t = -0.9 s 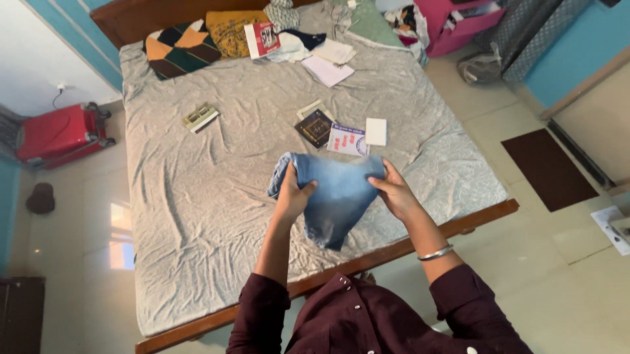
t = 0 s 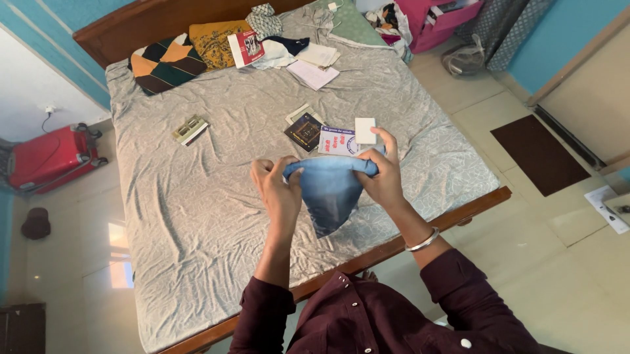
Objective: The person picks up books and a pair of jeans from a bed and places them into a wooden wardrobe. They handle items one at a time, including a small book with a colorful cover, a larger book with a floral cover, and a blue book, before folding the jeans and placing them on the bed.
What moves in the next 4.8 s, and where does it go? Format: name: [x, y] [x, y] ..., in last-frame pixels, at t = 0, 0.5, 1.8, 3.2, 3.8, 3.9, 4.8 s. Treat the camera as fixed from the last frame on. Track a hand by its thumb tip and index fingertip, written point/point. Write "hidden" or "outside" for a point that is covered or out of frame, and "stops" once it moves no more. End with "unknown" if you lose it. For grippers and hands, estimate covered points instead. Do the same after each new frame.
blue denim jeans: [330, 191] [349, 182] [334, 185] [334, 196] [317, 197] [316, 192] [336, 209]
left hand: [300, 174]/[293, 161] [329, 195]/[318, 166] [281, 204]/[288, 172] [292, 184]/[289, 172] [281, 183]/[277, 175] [282, 182]/[274, 175] [307, 205]/[306, 198]
right hand: [354, 168]/[360, 161] [363, 146]/[376, 141] [354, 155]/[352, 144] [345, 166]/[343, 160] [331, 179]/[326, 161] [330, 174]/[330, 160] [352, 170]/[349, 163]

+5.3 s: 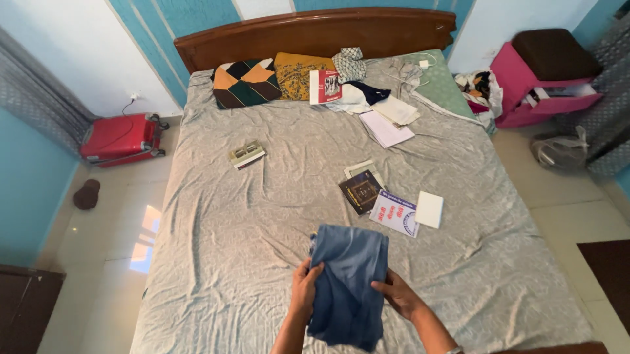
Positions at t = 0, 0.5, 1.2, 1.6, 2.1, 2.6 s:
blue denim jeans: [348, 285] [356, 279] [355, 278] [355, 280] [340, 288] [333, 292]
left hand: [322, 264]/[325, 258] [334, 269]/[332, 256] [338, 271]/[321, 256] [339, 288]/[320, 263] [315, 290]/[297, 263] [295, 294]/[293, 269]
right hand: [373, 282]/[370, 267] [377, 262]/[372, 262] [375, 273]/[374, 268] [377, 283]/[378, 278] [362, 289]/[367, 271] [366, 277]/[349, 262]

